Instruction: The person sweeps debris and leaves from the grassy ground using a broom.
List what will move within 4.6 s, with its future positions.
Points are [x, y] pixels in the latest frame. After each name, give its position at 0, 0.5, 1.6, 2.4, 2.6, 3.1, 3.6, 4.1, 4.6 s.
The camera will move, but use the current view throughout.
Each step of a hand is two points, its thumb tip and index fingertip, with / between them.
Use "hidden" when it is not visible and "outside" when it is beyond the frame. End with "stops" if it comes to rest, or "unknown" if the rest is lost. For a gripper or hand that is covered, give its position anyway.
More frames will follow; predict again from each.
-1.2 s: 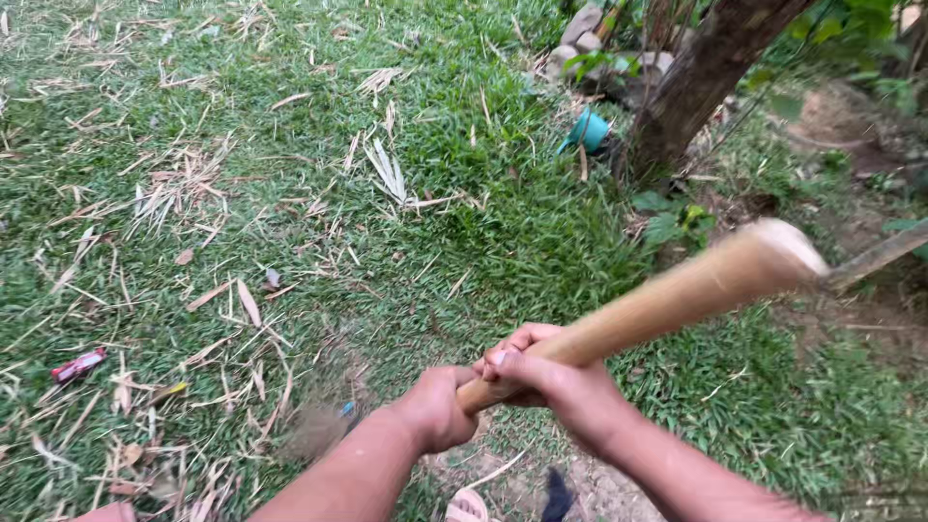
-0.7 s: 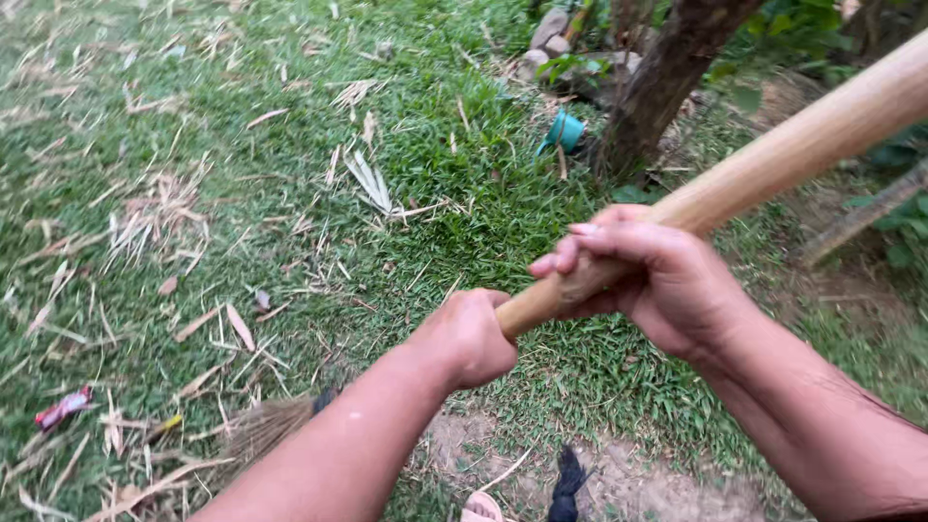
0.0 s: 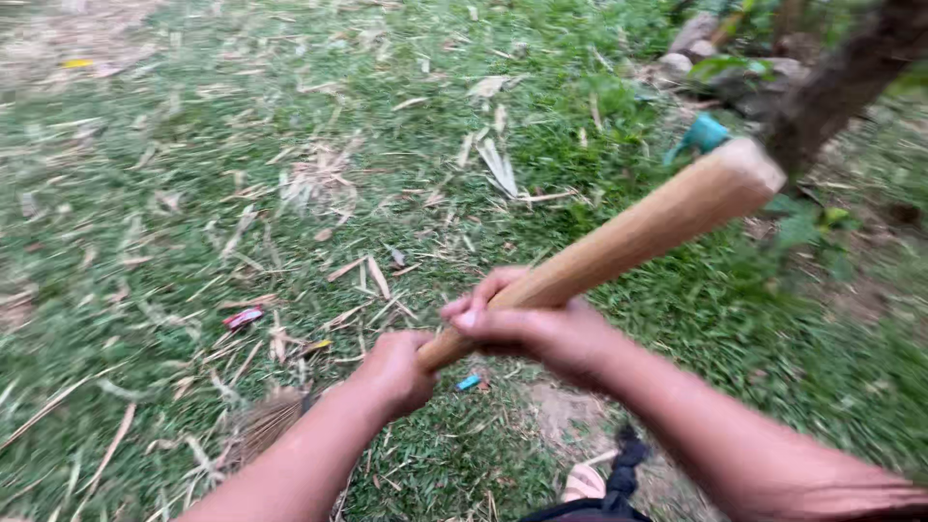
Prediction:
wooden-handled stick broom: [452, 345] [534, 265] [602, 272] [563, 178] [568, 162] [604, 123] [607, 111] stops
left hand: [430, 378]/[442, 356] [490, 289]/[506, 268] [513, 303]/[510, 217] [460, 181]/[431, 111] [462, 175]/[431, 103] [475, 157]/[433, 95] [465, 141]/[415, 85] [464, 117]/[409, 67] [468, 118]/[415, 69]
right hand: [467, 320]/[474, 320] [605, 228]/[615, 226] [612, 213]/[616, 211] [534, 130]/[615, 20] [540, 111]/[617, 4] [575, 77]/outside [580, 72]/outside [589, 74]/outside [586, 73]/outside

